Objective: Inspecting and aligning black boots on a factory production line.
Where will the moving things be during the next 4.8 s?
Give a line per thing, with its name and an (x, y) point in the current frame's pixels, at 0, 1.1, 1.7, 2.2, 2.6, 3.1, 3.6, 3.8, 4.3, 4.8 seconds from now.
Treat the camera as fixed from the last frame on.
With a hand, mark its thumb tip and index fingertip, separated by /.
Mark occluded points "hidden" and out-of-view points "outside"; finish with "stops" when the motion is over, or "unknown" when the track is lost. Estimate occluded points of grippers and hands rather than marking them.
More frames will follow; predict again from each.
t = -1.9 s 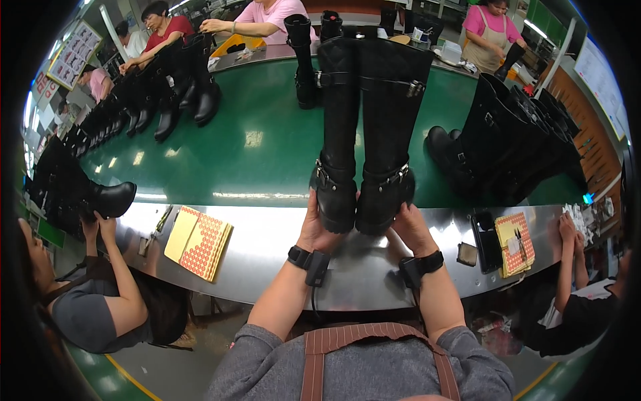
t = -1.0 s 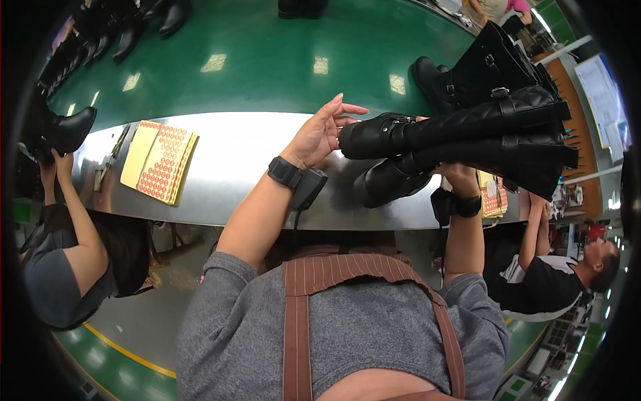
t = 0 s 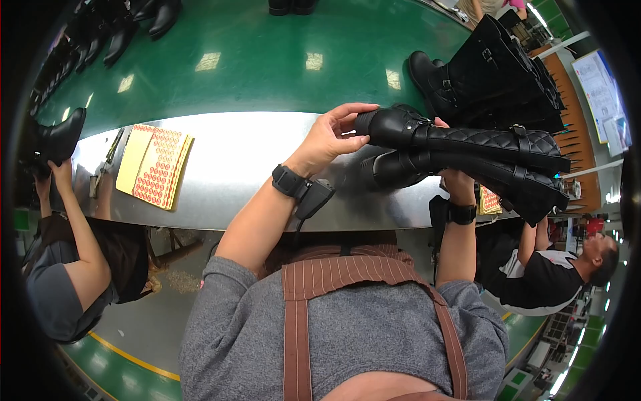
black buckled boot: (461, 138) (464, 126) (468, 90) (436, 121) (434, 114) outside outside stops
black buckled boot: (466, 170) (462, 164) (418, 117) (398, 120) (404, 98) outside outside stops
pair of black boots: (473, 70) (473, 70) (473, 70) (473, 70) (473, 70) (473, 70) (473, 70) (473, 70) (469, 75) (425, 31)
left hand: (368, 141)/(375, 108) (368, 136)/(378, 135) (375, 161)/(359, 96) (370, 163)/(363, 107) (355, 120)/(336, 91) (296, 108)/(297, 108) (304, 114)/(306, 116) (301, 111)/(302, 112) (300, 108)/(301, 109) (329, 126)/(326, 131)
right hand: (431, 167)/(434, 127) (427, 164)/(425, 154) (389, 142)/(403, 126) (455, 152)/(482, 89) (439, 49)/(454, 57) outside (336, 4)/outside (348, 106)/(345, 88) (503, 77)/(516, 73) outside

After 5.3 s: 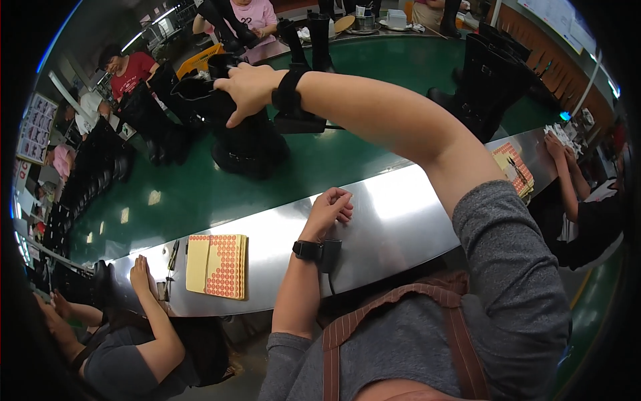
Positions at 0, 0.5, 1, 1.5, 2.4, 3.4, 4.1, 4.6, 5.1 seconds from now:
black buckled boot: (294, 46) (294, 46) (294, 46) (294, 46) (294, 46) (294, 46) (294, 46) (294, 46) (296, 71)
pair of black boots: (238, 125) (192, 96) stops
black quilted boot: (476, 90) (476, 90) (471, 90) (462, 95) (289, 195) (203, 172) (277, 186) (276, 202) (275, 204)
black quilted boot: hidden hidden (507, 53) (484, 104) (480, 155) (356, 175) (269, 190) (251, 216) (248, 222)
left hand: (349, 194)/(350, 198) (342, 195)/(344, 197) (335, 193)/(339, 196) (367, 196)/(354, 178) (349, 229)/(345, 219) (287, 245)/(268, 217) (275, 236)/(247, 236) (276, 256)/(247, 254) (274, 260)/(244, 262)
right hand: (226, 120)/(223, 90) (426, 68)/(431, 49) (504, 77)/(518, 74) (485, 40)/(495, 41) (440, 219)/(454, 176) (329, 255)/(340, 197) (317, 107)/(322, 93) (305, 106)/(316, 92) (302, 109)/(314, 89)

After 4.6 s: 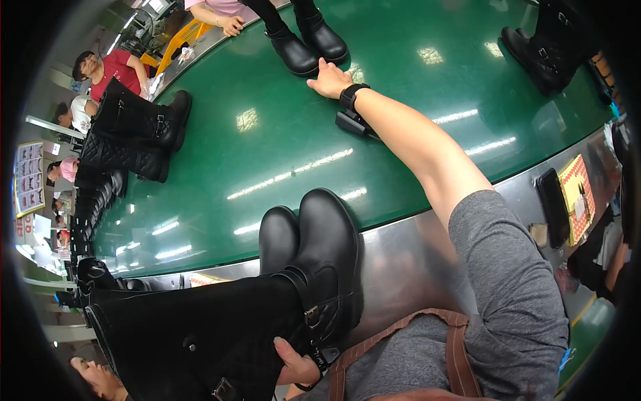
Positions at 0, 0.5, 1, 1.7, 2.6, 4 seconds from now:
black buckled boot: (282, 36) (284, 41) (263, 72) outside stops
black quilted boot: (277, 241) (278, 240) (278, 240) (274, 241) (398, 306) hidden
black quilted boot: (235, 321) (236, 320) (239, 321) (232, 328) (537, 388) (587, 340)
left hand: (278, 339)/(245, 340) (277, 342)/(244, 346) (283, 347)/(244, 347) (285, 334)/(251, 337) (467, 313)/(425, 293) outside
right hand: (310, 81)/(323, 58) (305, 86)/(320, 55) (297, 89)/(296, 64) (306, 83)/(303, 74) (429, 332)/(476, 282) (438, 300)/(462, 244)

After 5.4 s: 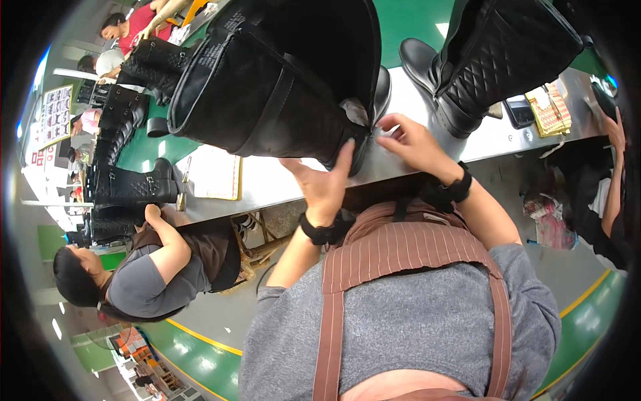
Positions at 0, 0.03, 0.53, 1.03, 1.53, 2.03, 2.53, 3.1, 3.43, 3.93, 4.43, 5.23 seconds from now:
black quilted boot: (285, 95) (287, 96) (286, 91) (265, 86) (275, 89) (265, 82) (265, 82) (265, 82) (265, 82) (242, 57) (273, 51) (312, 64)
black quilted boot: (491, 65) (491, 65) (491, 65) (491, 65) (491, 65) (494, 60) (487, 68) (491, 59) (479, 64) (442, 19) (423, 31) (467, 84)
left hand: (344, 136)/(259, 132) (353, 143)/(286, 133) (359, 154)/(332, 140) (359, 151)/(325, 134) (352, 145)/(326, 133) (380, 157)/(365, 141) (426, 130)/(425, 140) (444, 52)/(463, 80) (330, 159)/(297, 148) (303, 61)/(315, 51) (319, 63)/(334, 58) (326, 78)/(334, 67)
right hand: (380, 139)/(379, 123) (378, 140)/(378, 128) (365, 134)/(372, 150) (320, 68)/(338, 112) (377, 103)/(375, 118) (452, 120)/(461, 98) (445, 149)/(448, 121) (442, 145)/(446, 112) (440, 146)/(443, 116) (413, 47)/(396, 41) (404, 51)/(388, 47) (401, 45)/(393, 32)

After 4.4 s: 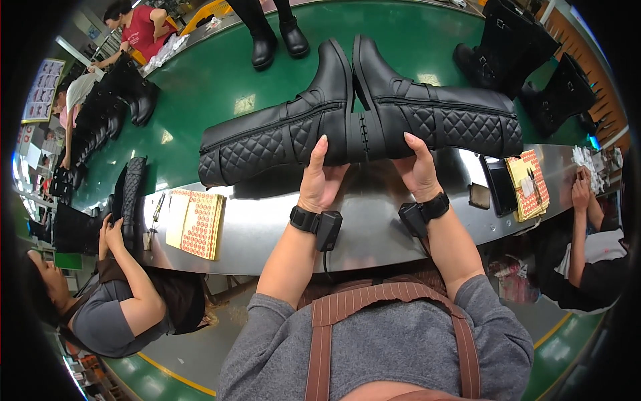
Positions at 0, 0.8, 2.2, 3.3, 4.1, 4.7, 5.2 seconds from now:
black quilted boot: (282, 128) (320, 150) (345, 174) (312, 70) (288, 70) (303, 55) (299, 54)
black quilted boot: (433, 115) (463, 177) (414, 187) (389, 66) (389, 44) stops
left hand: (321, 138)/(336, 130) (324, 153)/(333, 139) (315, 143)/(340, 138) (292, 134)/(311, 122) (305, 126)/(313, 118) (298, 136)/(302, 124) (296, 137)/(302, 122)
right hand: (409, 136)/(392, 126) (409, 130)/(402, 111) (407, 131)/(383, 136) (424, 122)/(406, 114) (426, 114)/(407, 107) (423, 126)/(408, 117) (427, 126)/(407, 116)

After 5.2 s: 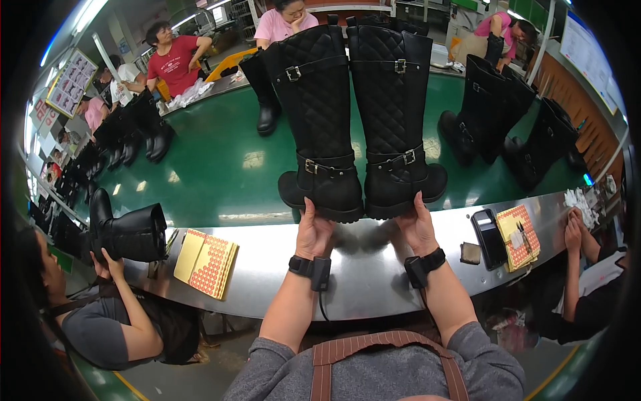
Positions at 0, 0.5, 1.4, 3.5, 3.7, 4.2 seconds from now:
black quilted boot: (317, 128) (323, 146) (313, 124) (382, 119) (385, 117) (394, 120)
black quilted boot: (393, 122) (397, 144) (403, 119) (359, 206) (362, 202) (373, 206)
left hand: (306, 200)/(312, 186) (305, 197)/(311, 185) (310, 202)/(307, 188) (324, 209)/(349, 209) stops
right hand: (421, 193)/(404, 185) (421, 189)/(407, 186) (419, 195)/(416, 182) (526, 215)/(527, 213) (519, 228)/(520, 224) (517, 229)/(520, 225)

